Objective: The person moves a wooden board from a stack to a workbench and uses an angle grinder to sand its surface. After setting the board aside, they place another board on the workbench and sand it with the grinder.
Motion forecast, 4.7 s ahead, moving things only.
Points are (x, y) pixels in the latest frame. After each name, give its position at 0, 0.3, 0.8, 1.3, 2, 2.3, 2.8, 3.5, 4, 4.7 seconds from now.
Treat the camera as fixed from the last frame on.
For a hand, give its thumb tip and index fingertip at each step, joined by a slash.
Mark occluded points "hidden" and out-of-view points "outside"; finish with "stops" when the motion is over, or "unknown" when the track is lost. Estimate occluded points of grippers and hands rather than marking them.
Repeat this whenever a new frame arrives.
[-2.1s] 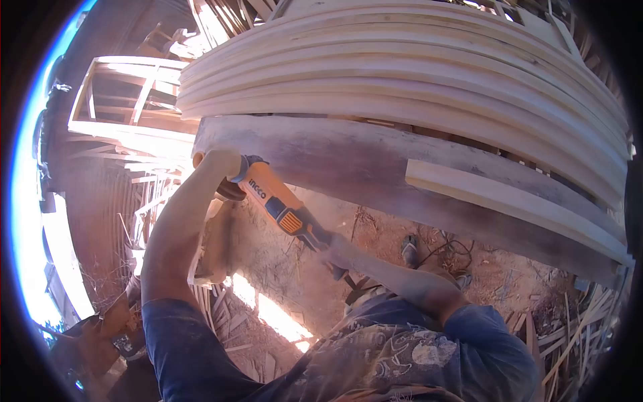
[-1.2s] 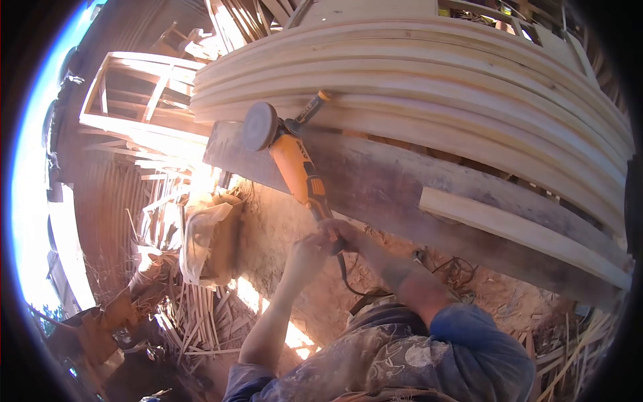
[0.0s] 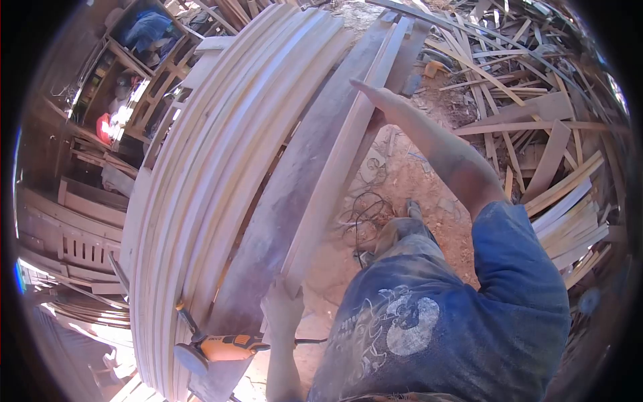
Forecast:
orange angle grinder: (226, 348) (226, 348) (226, 348) (226, 348) (226, 348) (226, 348) (226, 348) (231, 352) (416, 328) (489, 316)
short pale grooved board: (347, 146) (363, 155) (504, 172) (576, 191) (570, 188) (545, 197) stops
left hand: (300, 290)/(285, 277) (318, 306)/(306, 301) (448, 258)/(437, 247) (425, 275)/(415, 278) (467, 264)/(459, 268) (461, 280)/(451, 286) (369, 349)/(370, 353) (281, 371)/(281, 363) (389, 350)/(397, 335) (346, 363)/(345, 360)
right hand: (357, 83)/(366, 101) (396, 115)/(392, 117) (546, 167)/(540, 166) (573, 174)/(574, 177) (548, 178)/(554, 180) (506, 202)/(505, 194) (457, 202)/(452, 204) (283, 351)/(281, 337) (441, 367)/(443, 356) (479, 316)/(477, 316)

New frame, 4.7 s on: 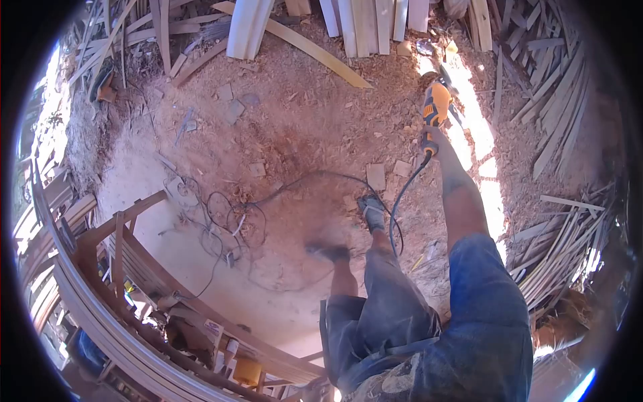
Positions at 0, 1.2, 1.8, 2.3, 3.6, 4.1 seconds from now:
orange angle grinder: (436, 106) (413, 113) stops
left hand: (323, 380)/(325, 374) (95, 252)/(95, 244) (84, 294)/(85, 284) (98, 303)/(102, 297) (34, 252)/(36, 258) (36, 209)/(41, 209)
right hand: (420, 127)/(421, 130) (167, 76)/(175, 72) (56, 97)/(61, 94) (39, 174)/(41, 169) (41, 160)/(45, 154) (39, 195)/(42, 191)

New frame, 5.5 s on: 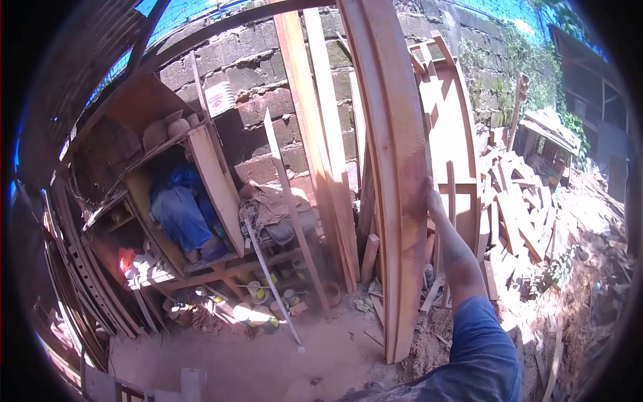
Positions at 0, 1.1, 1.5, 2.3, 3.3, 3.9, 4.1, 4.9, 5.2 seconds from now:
long board with reddish stains: (397, 181) (243, 278) (180, 367) hidden hidden hidden hidden hidden hidden
left hand: (325, 377)/(321, 374) (233, 332)/(236, 322) outside/(218, 399) unknown
right hand: (431, 178)/(426, 182) (361, 351)/(362, 330) (348, 401)/(349, 378) unknown

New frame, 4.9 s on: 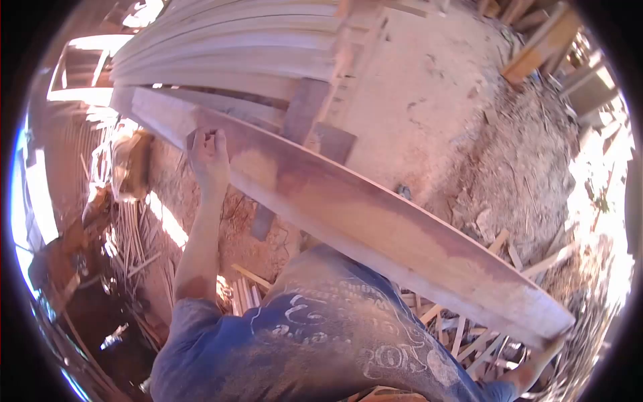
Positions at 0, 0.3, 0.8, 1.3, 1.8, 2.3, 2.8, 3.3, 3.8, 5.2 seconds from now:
long board with reddish stains: (311, 191) (283, 169) (236, 128) (192, 107) (201, 112) (204, 118) (204, 116) (173, 105) hidden hidden
left hand: (221, 134)/(216, 132) (191, 155)/(213, 157) (169, 166)/(191, 161) (162, 139)/(167, 135) (149, 135)/(163, 127) (167, 138)/(178, 131) (188, 133)/(199, 145) (204, 89)/(215, 102) (504, 53)/(489, 52) unknown
right hand: (572, 308)/(569, 317) (569, 305)/(565, 313) (545, 305)/(539, 295) (433, 231)/(440, 212) (386, 188)/(397, 182) (232, 130)/(254, 138) (363, 70)/(379, 82) (487, 161)/(490, 178) (519, 158)/(518, 163) unknown

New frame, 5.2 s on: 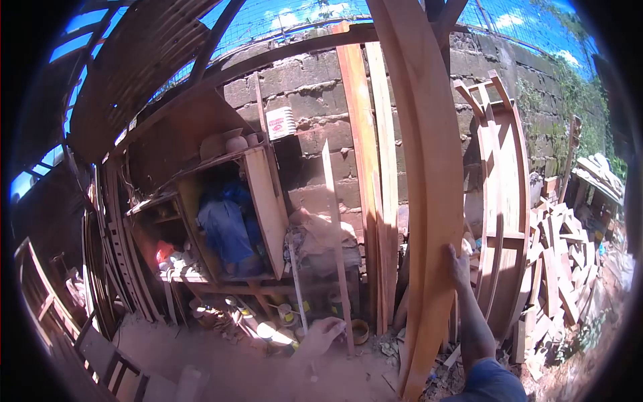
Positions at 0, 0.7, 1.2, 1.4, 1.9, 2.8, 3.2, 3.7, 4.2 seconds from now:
long yellowish board: (434, 191) (262, 292) hidden hidden hidden hidden hidden hidden hidden
left hand: (342, 324)/(345, 326) (235, 356)/(262, 339) unknown
right hand: (452, 243)/(450, 245) (372, 397)/(367, 379) outside unknown

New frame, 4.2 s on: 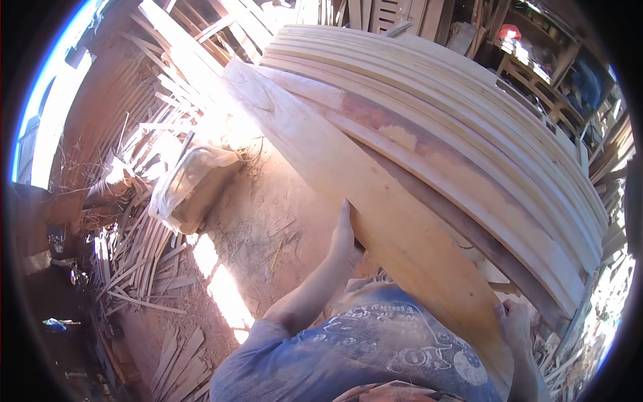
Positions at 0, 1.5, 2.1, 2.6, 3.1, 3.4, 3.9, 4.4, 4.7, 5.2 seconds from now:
long board with reddish stains: (432, 161) (480, 178) (471, 191) (486, 208) (494, 214) (494, 214) (494, 214) hidden hidden hidden
long yellowish board: (392, 221) (497, 108) (497, 108) (497, 108) (497, 108) (497, 108) hidden hidden hidden hidden
left hand: (345, 202)/(362, 201) (404, 129)/(417, 107) (387, 128)/(386, 114) (413, 130)/(410, 127) (409, 133)/(401, 127) (415, 144)/(413, 132) (370, 300)/(383, 296) (289, 373)/(290, 369) (284, 372)/(286, 369) (289, 376)/(289, 375)
right hand: (494, 306)/(504, 314) (545, 201)/(553, 211) (520, 237)/(503, 236) (524, 255)/(505, 262) (322, 316)/(314, 314) (278, 304)/(274, 297) (251, 335)/(252, 324) (241, 285)/(247, 277) (247, 284)/(251, 279) (244, 280)/(248, 277)

